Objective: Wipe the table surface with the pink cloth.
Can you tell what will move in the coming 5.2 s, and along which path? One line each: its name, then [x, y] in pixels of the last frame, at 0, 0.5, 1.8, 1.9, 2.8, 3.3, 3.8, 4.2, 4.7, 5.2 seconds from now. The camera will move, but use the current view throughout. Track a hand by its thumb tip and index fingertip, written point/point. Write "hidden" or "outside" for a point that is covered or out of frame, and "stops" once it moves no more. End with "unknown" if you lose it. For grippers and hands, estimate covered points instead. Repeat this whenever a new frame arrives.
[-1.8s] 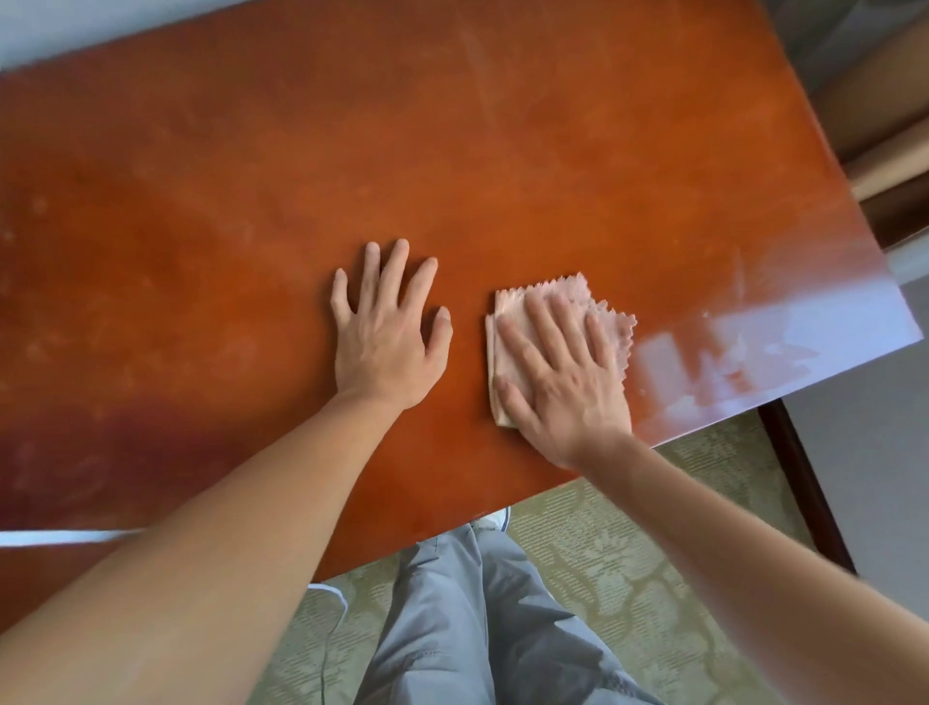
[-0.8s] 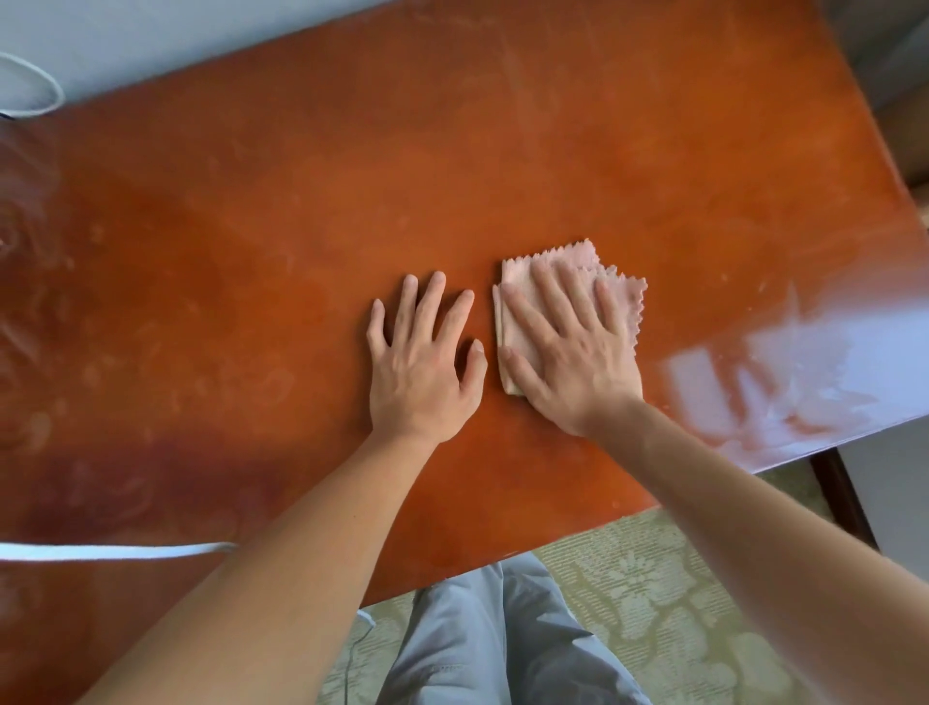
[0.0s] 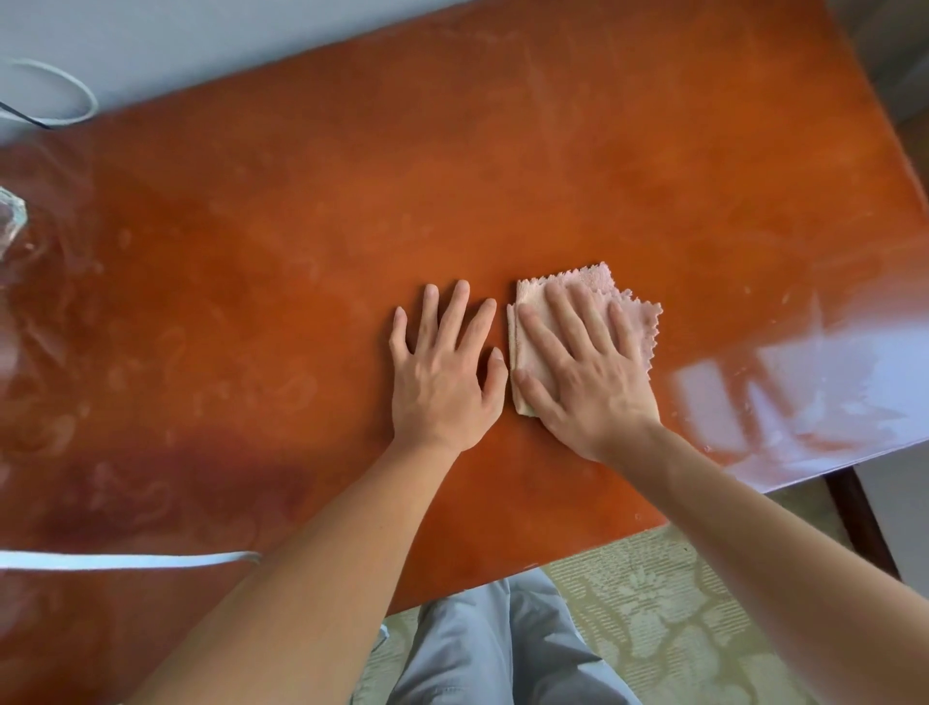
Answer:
pink cloth with zigzag edges: [581, 339] [571, 260] [587, 236] [584, 228] [568, 159] [523, 64] [539, 101] [506, 46] [581, 135] [558, 23]
left hand: [491, 347]/[482, 300] [490, 349]/[482, 303] [484, 280]/[471, 231] [490, 222]/[474, 180] [496, 198]/[475, 160] stops
right hand: [524, 368]/[530, 303] [519, 282]/[528, 226] [541, 271]/[534, 215] [538, 264]/[530, 208] [519, 194]/[513, 145] [477, 96]/[473, 43] [491, 134]/[485, 86] [463, 76]/[454, 26] [532, 166]/[529, 117] [509, 46]/outside

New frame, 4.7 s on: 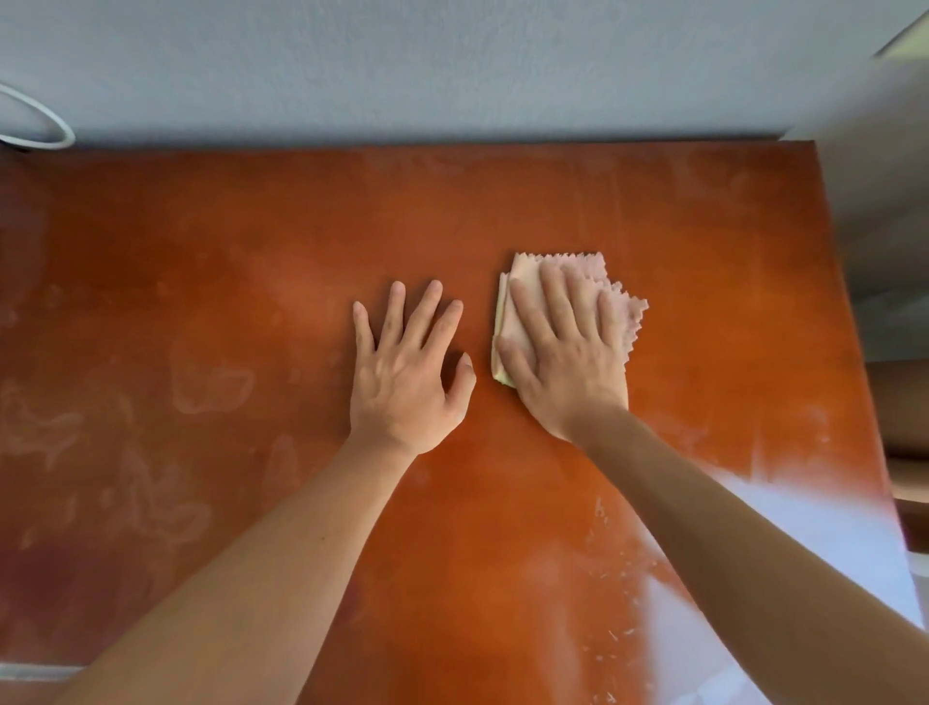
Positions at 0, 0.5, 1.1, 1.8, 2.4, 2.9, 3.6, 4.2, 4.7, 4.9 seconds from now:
pink cloth with zigzag edges: [565, 320] [573, 192] [579, 312] [599, 381] [608, 304] [592, 404] [583, 346] [584, 358] [586, 485] [578, 499]
left hand: [462, 354]/[449, 304] [462, 352]/[449, 302] [461, 352]/[448, 302] [456, 349]/[444, 308] [503, 403]/[492, 351] stops
right hand: [507, 339]/[520, 280] [519, 202]/[534, 151] [520, 328]/[533, 270] [542, 399]/[555, 339] [550, 318]/[563, 259] [534, 428]/[545, 365] [527, 370]/[534, 306] [529, 383]/[533, 319] [524, 512]/[535, 444] [517, 529]/[525, 459]

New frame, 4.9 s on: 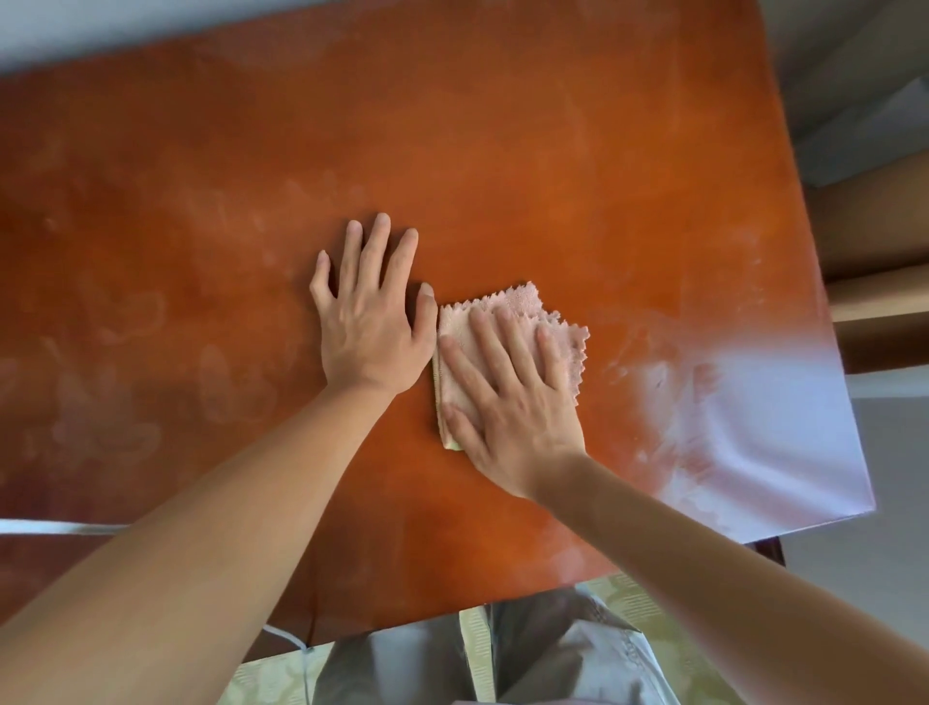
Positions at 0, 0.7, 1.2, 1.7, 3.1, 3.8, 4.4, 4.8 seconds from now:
pink cloth with zigzag edges: [508, 363] [499, 420] [498, 438] [488, 514] [503, 508] [523, 507] [629, 490] [644, 449]
left hand: [417, 282]/[401, 232] [422, 288]/[405, 235] [417, 360]/[419, 315] [423, 443]/[412, 388] [427, 444]/[412, 388] [426, 446]/[411, 389] [427, 445]/[411, 388] [423, 435]/[405, 389]
right hand: [451, 401]/[452, 335] [442, 451]/[448, 383] [437, 474]/[444, 403] [427, 544]/[438, 475] [441, 527]/[460, 460] [463, 519]/[483, 454] [574, 508]/[586, 443] [585, 470]/[593, 403]

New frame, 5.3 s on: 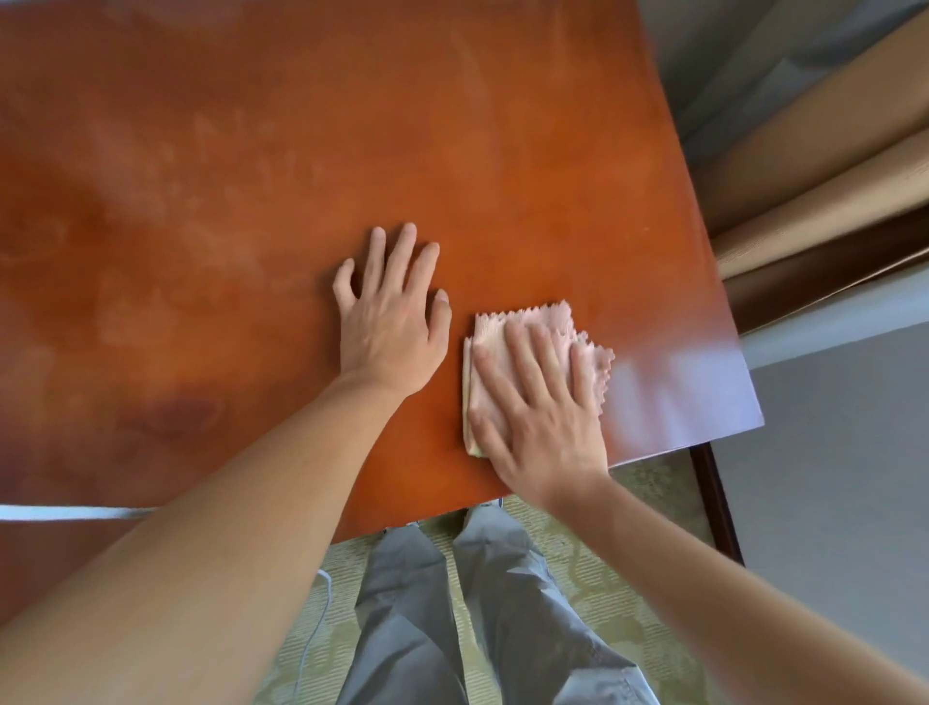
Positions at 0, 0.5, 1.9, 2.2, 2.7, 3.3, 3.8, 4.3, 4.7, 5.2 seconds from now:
pink cloth with zigzag edges: [534, 378] [527, 237] [518, 269] [491, 184] [504, 252] [469, 90] [469, 85] outside outside [487, 8]
left hand: [432, 289]/[424, 245] [439, 291]/[424, 243] [438, 291]/[424, 247] [440, 291]/[421, 247] [436, 295]/[421, 250] [400, 123]/[387, 75] [396, 104]/[391, 67] [400, 108]/[393, 74] [398, 109]/[396, 85] [399, 105]/[392, 69]
right hand: [482, 404]/[488, 341] [470, 261]/[480, 203] [466, 308]/[464, 248] [442, 220]/[438, 162] [460, 281]/[454, 230] [416, 117]/[421, 61] [418, 115]/[423, 68] [373, 9]/outside [329, 1]/outside [441, 28]/outside

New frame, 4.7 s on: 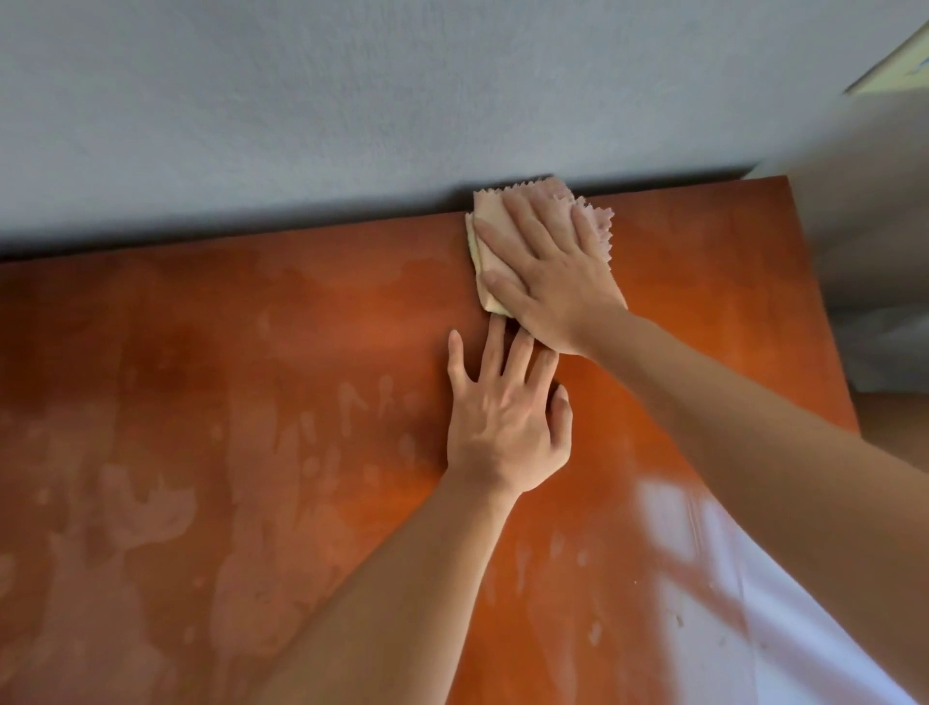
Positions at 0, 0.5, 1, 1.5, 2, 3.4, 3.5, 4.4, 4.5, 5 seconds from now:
pink cloth with zigzag edges: [539, 244] [663, 292] [681, 288] [731, 392] [731, 271] [795, 381] [794, 392] [783, 430] [781, 442] [761, 305]
left hand: [555, 387]/[548, 347] [558, 386]/[546, 332] [555, 382]/[542, 331] [558, 383]/[539, 330] [678, 356]/[644, 300] [701, 358]/[651, 296] [692, 353]/[653, 297] [684, 348]/[655, 295] stops
right hand: [494, 272]/[483, 216] [610, 309]/[616, 252] [626, 307]/[630, 245] [676, 411]/[675, 345] [678, 284]/[682, 226] [743, 405]/[739, 345] [742, 418]/[738, 358] [728, 455]/[726, 391] [723, 471]/[721, 406] [709, 326]/[704, 267]

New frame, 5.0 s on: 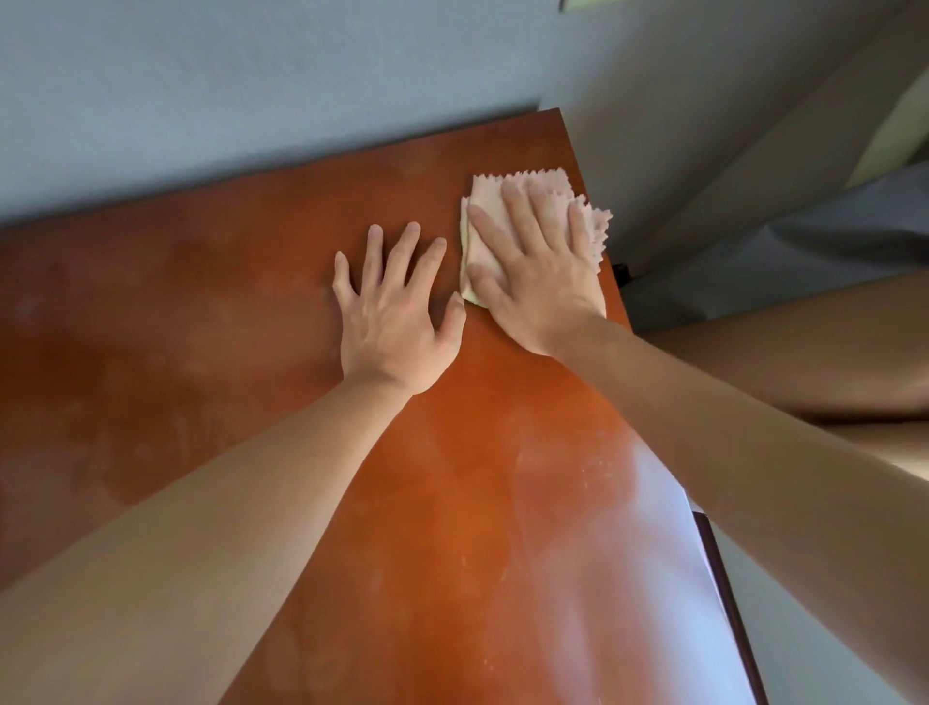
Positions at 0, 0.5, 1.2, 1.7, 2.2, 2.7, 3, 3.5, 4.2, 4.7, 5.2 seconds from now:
pink cloth with zigzag edges: [533, 237] [563, 394] [571, 387] [557, 396] [535, 454] [514, 417] [518, 463] [476, 670] [462, 686] [581, 678] [678, 675]
left hand: [451, 291]/[433, 243] [451, 292]/[432, 243] [449, 294]/[431, 246] [441, 344]/[424, 298] [425, 497]/[409, 432] [425, 496]/[406, 432] [426, 497]/[407, 432] [428, 499]/[408, 430] [425, 496]/[407, 433] [429, 503]/[407, 434] [514, 560]/[513, 485]
right hand: [479, 264]/[482, 207] [508, 431]/[506, 364] [516, 425]/[516, 358] [500, 433]/[500, 361] [479, 496]/[480, 424] [456, 458]/[459, 383] [457, 491]/[467, 420] [407, 700]/[425, 615] outside/[411, 631] [511, 699]/[530, 612] [608, 691]/[622, 610]

